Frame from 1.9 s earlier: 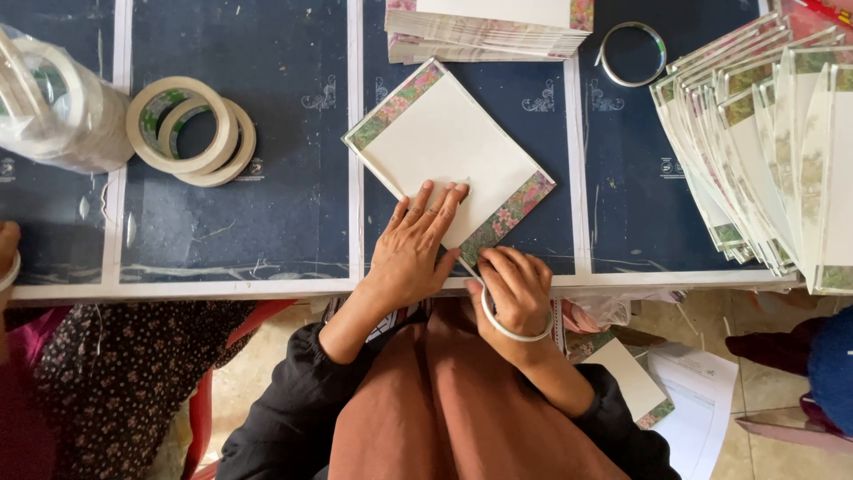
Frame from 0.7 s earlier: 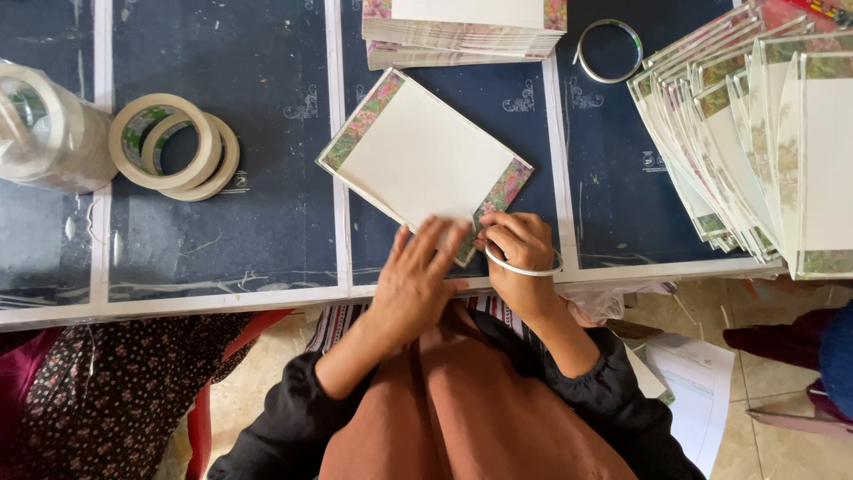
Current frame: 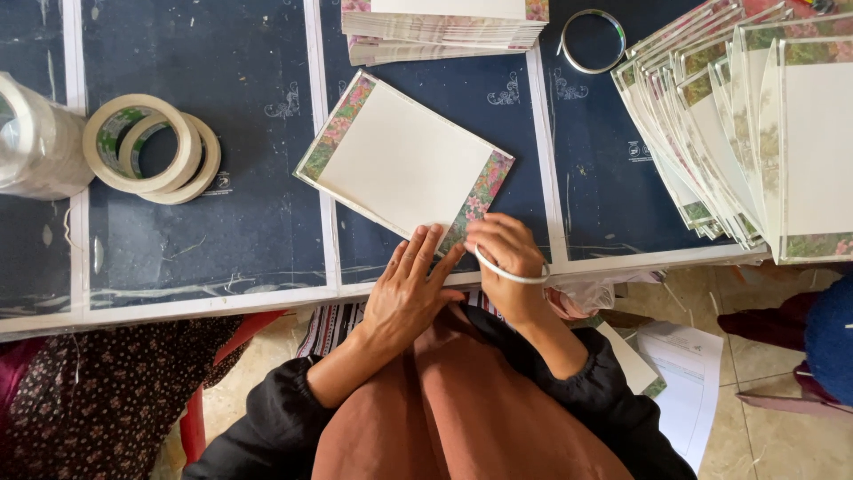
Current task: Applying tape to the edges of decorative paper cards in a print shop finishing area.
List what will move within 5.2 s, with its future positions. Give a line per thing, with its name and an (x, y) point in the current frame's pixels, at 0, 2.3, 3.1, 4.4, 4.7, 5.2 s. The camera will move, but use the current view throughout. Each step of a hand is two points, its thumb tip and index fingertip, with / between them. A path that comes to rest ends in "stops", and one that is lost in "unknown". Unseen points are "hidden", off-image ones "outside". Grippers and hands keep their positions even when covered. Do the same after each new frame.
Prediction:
thick stack of tape rolls: (139, 144) (241, 147) (344, 214) (361, 284) (262, 260) (150, 151)
thin white tape roll: (176, 159) hidden (388, 194) (443, 266) (518, 259) (564, 207)
nearly used-up tape ring: (512, 264) (562, 84) stops
empty tape core ring: hidden hidden hidden (408, 275) (324, 276) (248, 162)
left hand: (467, 296)/(461, 247) (244, 171)/(165, 107) (389, 253)/(330, 160) (381, 300)/(321, 211) (256, 285)/(190, 188) (172, 163)/(87, 103)
right hand: (469, 245)/(465, 248) (780, 338)/(801, 344) (399, 255)/(402, 232) (462, 300)/(453, 274) (556, 239)/(535, 242) (540, 212)/(560, 186)

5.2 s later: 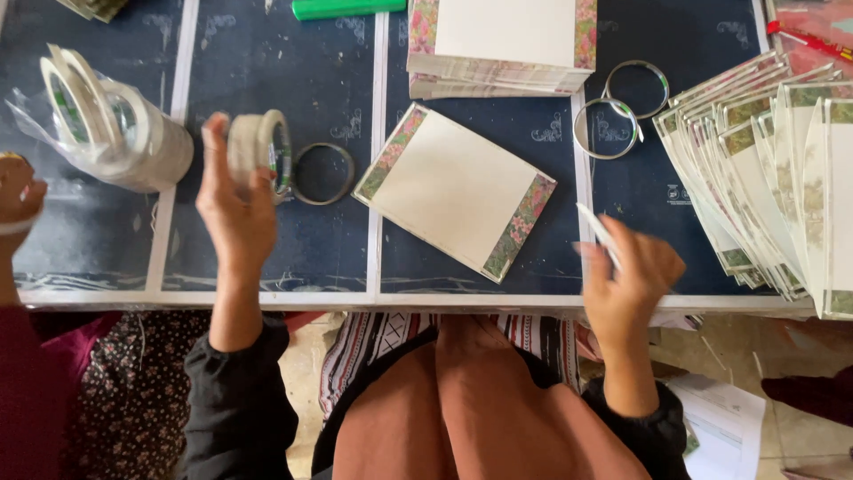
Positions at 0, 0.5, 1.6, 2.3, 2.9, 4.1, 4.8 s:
thick stack of tape rolls: (259, 156) (244, 118) (253, 132) stops
thin white tape roll: (602, 240) (592, 255) (544, 296) (518, 322) (511, 301) (506, 313) (497, 303)
empty tape core ring: (321, 173) (332, 184) (623, 110) stops
left hand: (259, 168)/(209, 114) (269, 150)/(256, 98) (495, 332)/(521, 306) (510, 311)/(513, 279) (503, 310)/(514, 279) (490, 295)/(479, 253) (485, 289)/(481, 248)
right hand: (579, 242)/(601, 219) (344, 212)/(336, 188) (552, 343)/(552, 334) (538, 331)/(524, 325) (543, 324)/(527, 321) (531, 326)/(523, 334) (527, 337)/(512, 331)

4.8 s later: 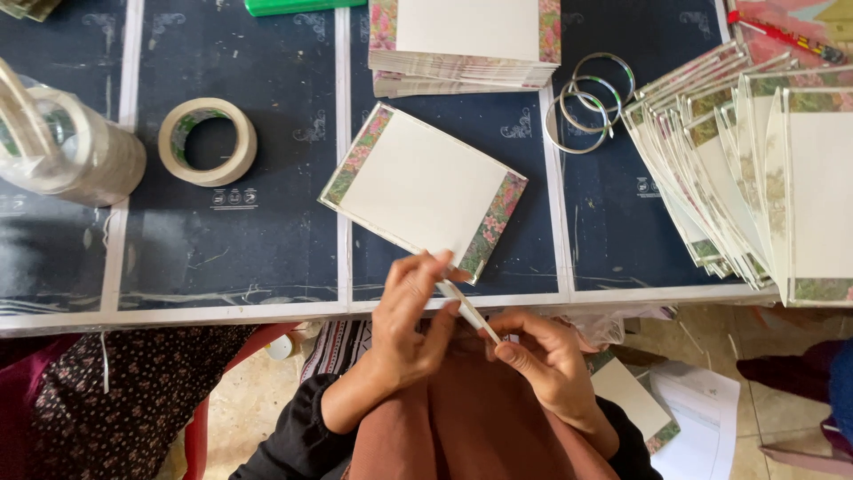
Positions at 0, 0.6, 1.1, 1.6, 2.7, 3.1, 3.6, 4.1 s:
floral-bordered paper card: (424, 193) (424, 193) (424, 193) (424, 193) (418, 211) stops
thin white tape roll: (468, 309) (486, 333) (492, 323) (506, 313) (534, 319) (521, 335) (575, 249) (578, 289)
left hand: (453, 297)/(444, 257) (466, 332)/(472, 293) (460, 335)/(470, 296) (464, 343)/(451, 293) (445, 288)/(452, 212) (460, 300)/(467, 208) (464, 302)/(501, 233) (508, 267)/(517, 223)
right hand: (499, 344)/(485, 336) (498, 359)/(491, 346) (487, 364)/(486, 350) (485, 364)/(490, 357) (481, 290)/(474, 290) (465, 290)/(473, 267) (520, 226)/(520, 225) (532, 248)/(524, 247)

